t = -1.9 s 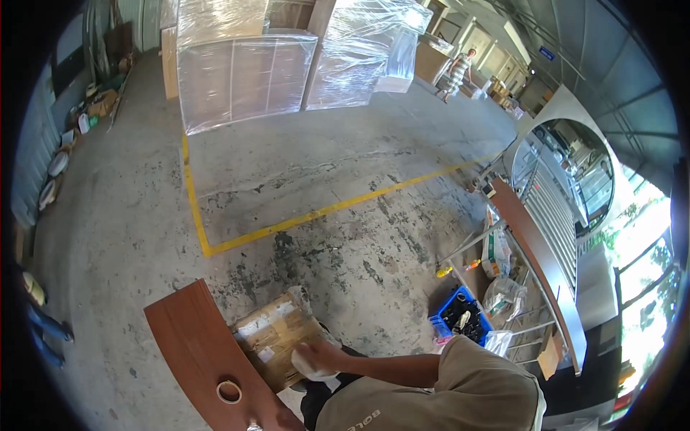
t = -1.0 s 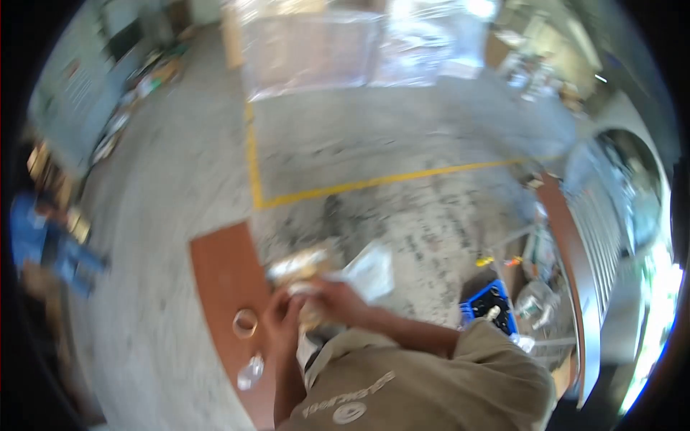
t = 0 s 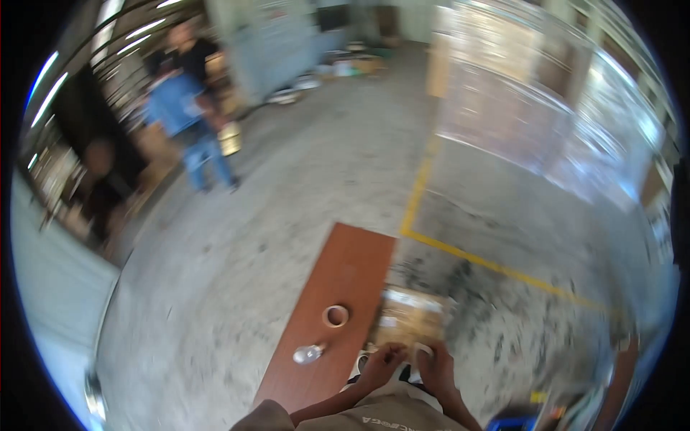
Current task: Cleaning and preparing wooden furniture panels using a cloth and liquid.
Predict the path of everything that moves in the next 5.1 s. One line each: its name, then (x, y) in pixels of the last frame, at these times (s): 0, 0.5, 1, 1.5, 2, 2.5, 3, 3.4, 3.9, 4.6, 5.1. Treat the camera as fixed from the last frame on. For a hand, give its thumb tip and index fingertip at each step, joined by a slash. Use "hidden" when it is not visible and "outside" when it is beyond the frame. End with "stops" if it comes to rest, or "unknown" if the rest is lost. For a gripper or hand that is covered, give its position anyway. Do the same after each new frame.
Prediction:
white cloth: (420, 358) (425, 332) (402, 370) (402, 363) (410, 344) (401, 320) (408, 312) (401, 303) (385, 295) (400, 290) (401, 292)
clear plastic bottle: (308, 354) (308, 354) (308, 354) (313, 354) (334, 333) (337, 267) (321, 282) (327, 284) (331, 286) stops
left hand: (399, 356)/(399, 351) (332, 384)/(296, 376) (332, 360)/(294, 352) (312, 350)/(306, 347) (350, 337)/(334, 325) (350, 268)/(333, 262) (344, 277)/(325, 276) (347, 276)/(328, 275) stops
right hand: (417, 354)/(420, 351) (395, 325)/(398, 325) (382, 342)/(381, 339) (382, 339)/(383, 337) (418, 322)/(416, 321) (393, 283)/(393, 284) (382, 269)/(385, 276) (384, 267)/(385, 274) (389, 252)/(391, 259) stops

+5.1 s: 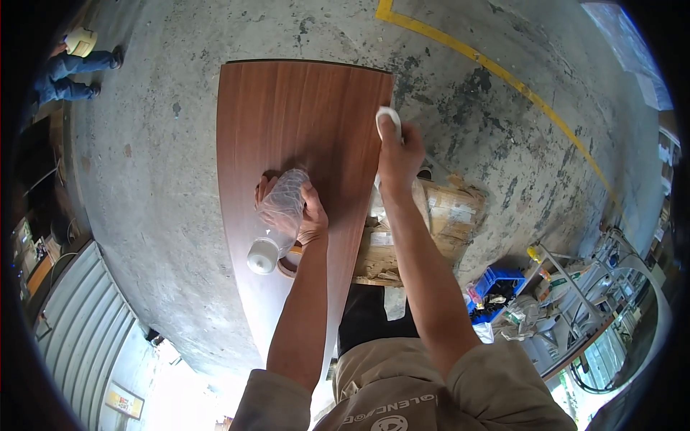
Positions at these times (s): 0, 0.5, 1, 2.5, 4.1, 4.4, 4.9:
white cloth: (416, 198) (384, 189) (388, 183) (419, 202) (405, 181) (403, 179) (414, 193)
clear plastic bottle: (279, 218) (277, 218) (277, 215) (275, 214) (303, 198) (302, 200) (315, 198)
left hand: (307, 180)/(269, 180) (306, 178)/(268, 178) (307, 179)/(266, 178) (307, 179)/(268, 177) (327, 178)/(294, 171) (323, 177)/(284, 173) (333, 175)/(293, 173)
right hand: (386, 109)/(391, 119) (391, 92)/(391, 102) (395, 73)/(394, 83) (383, 120)/(387, 128) (402, 79)/(407, 90) (398, 69)/(399, 75) (402, 96)/(413, 99)

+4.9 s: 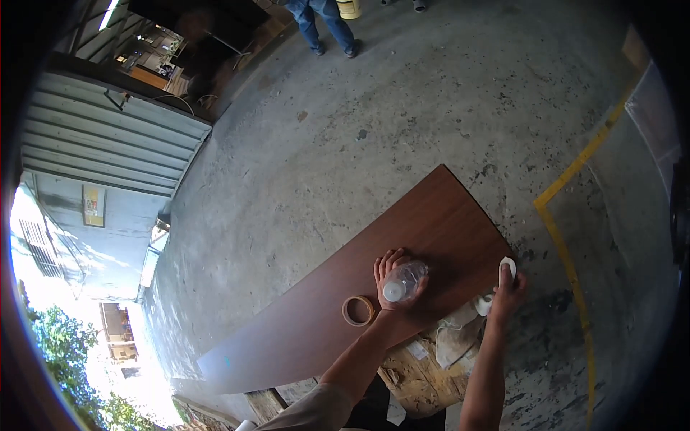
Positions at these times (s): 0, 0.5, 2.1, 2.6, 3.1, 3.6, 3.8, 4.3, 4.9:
white cloth: (459, 332) (435, 333) (363, 366) (412, 416) (467, 385) (489, 378) (488, 381) (462, 381) (462, 381)
clear plastic bottle: (404, 281) (392, 263) hidden (434, 369) (434, 367) (436, 363) (437, 368) (416, 376) (416, 376)
roll of masking tape: (359, 311) (359, 311) (359, 311) (359, 311) (359, 311) (359, 311) (359, 311) (359, 311) (345, 346)
left hand: (427, 279)/(407, 254) (422, 267)/(399, 245) (427, 270)/(396, 232) (433, 369)/(425, 341) (437, 367)/(422, 348) (443, 363)/(424, 342) (441, 371)/(419, 342) (377, 403)/(368, 384) (268, 365)/(266, 357)
right hand: (505, 266)/(510, 273) (436, 312)/(446, 317) (371, 341)/(380, 345) (455, 398)/(456, 401) (467, 366)/(477, 353) (463, 360)/(473, 349) (464, 365)/(477, 355) (429, 401)/(452, 393) (346, 357)/(347, 353)

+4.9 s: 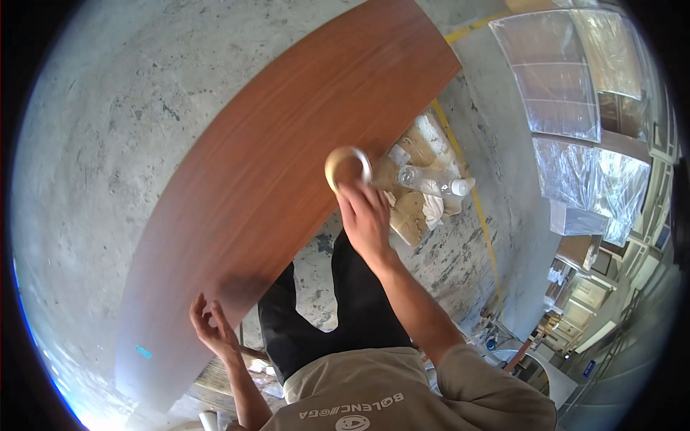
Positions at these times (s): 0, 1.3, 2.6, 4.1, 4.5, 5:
roll of masking tape: (348, 170) hidden (419, 207) stops
long brown wooden panel: (275, 172) (255, 173) (178, 302) (190, 305) (194, 308) (175, 312)
left hand: (212, 302)/(199, 294) (199, 346)/(212, 337) (234, 333)/(250, 317) (242, 353)/(244, 325) (259, 351)/(250, 332) (243, 346)/(237, 327)
right hand: (341, 196)/(343, 187) (312, 90)/(340, 65) (191, 207)/(173, 185) (207, 240)/(188, 209) (201, 240)/(184, 213) (165, 254)/(176, 203)

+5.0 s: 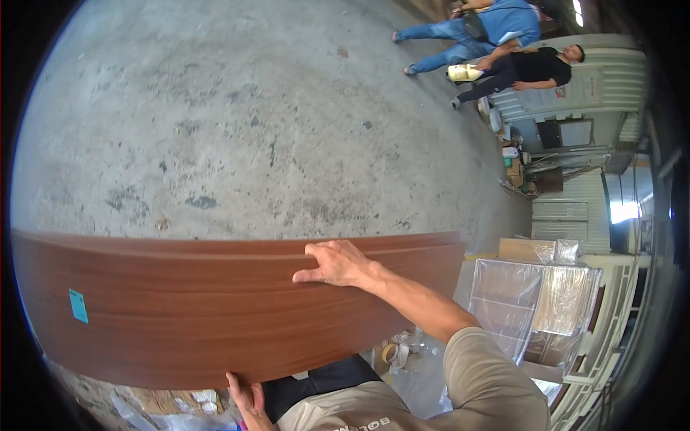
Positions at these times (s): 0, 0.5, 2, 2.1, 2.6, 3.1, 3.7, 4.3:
long brown wooden panel: (237, 318) (266, 369) (248, 327) (237, 332) (225, 337) (262, 330) (309, 297) (329, 297)
left hand: (227, 377)/(228, 359) (237, 303)/(224, 300) (284, 391)/(290, 380) (264, 390)/(275, 376) (220, 393)/(240, 369) (211, 386)/(228, 374) (194, 359)/(206, 350) (195, 356)/(201, 348)
right hand: (296, 282)/(321, 260) (427, 429)/(424, 421) (338, 399)/(313, 398) (338, 398)/(310, 398) (320, 389)/(298, 390) (292, 380)/(270, 379) (278, 382)/(266, 377) (346, 258)/(361, 241)

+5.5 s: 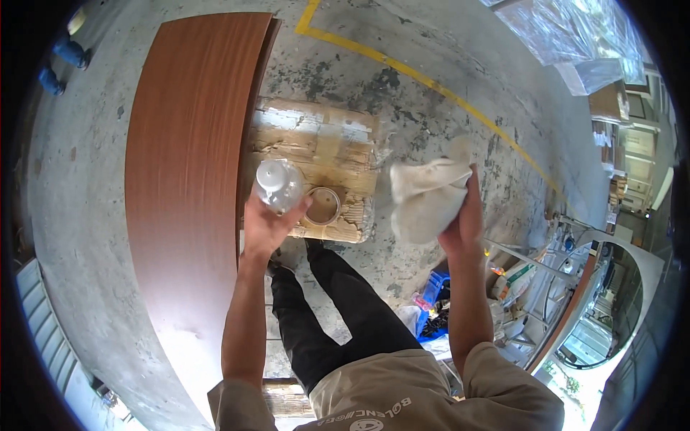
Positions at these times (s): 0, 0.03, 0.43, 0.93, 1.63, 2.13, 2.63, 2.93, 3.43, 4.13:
white cloth: (427, 197) (431, 198) (400, 182) (453, 221) (221, 386) (149, 416) outside outside (175, 305) (192, 319)
clear plastic bottle: (279, 184) (282, 187) (270, 215) (296, 167) (276, 177) stops
left hand: (300, 195)/(283, 175) (295, 201)/(283, 181) (307, 220)/(279, 197) (316, 175)/(288, 150) (254, 404)/(265, 386) (158, 423)/(156, 417) outside outside (150, 312)/(142, 302) (212, 346)/(192, 333)
right hand: (474, 169)/(448, 158) (474, 174)/(449, 161) (433, 191)/(437, 165) (469, 247)/(477, 244) outside/(248, 426) unknown

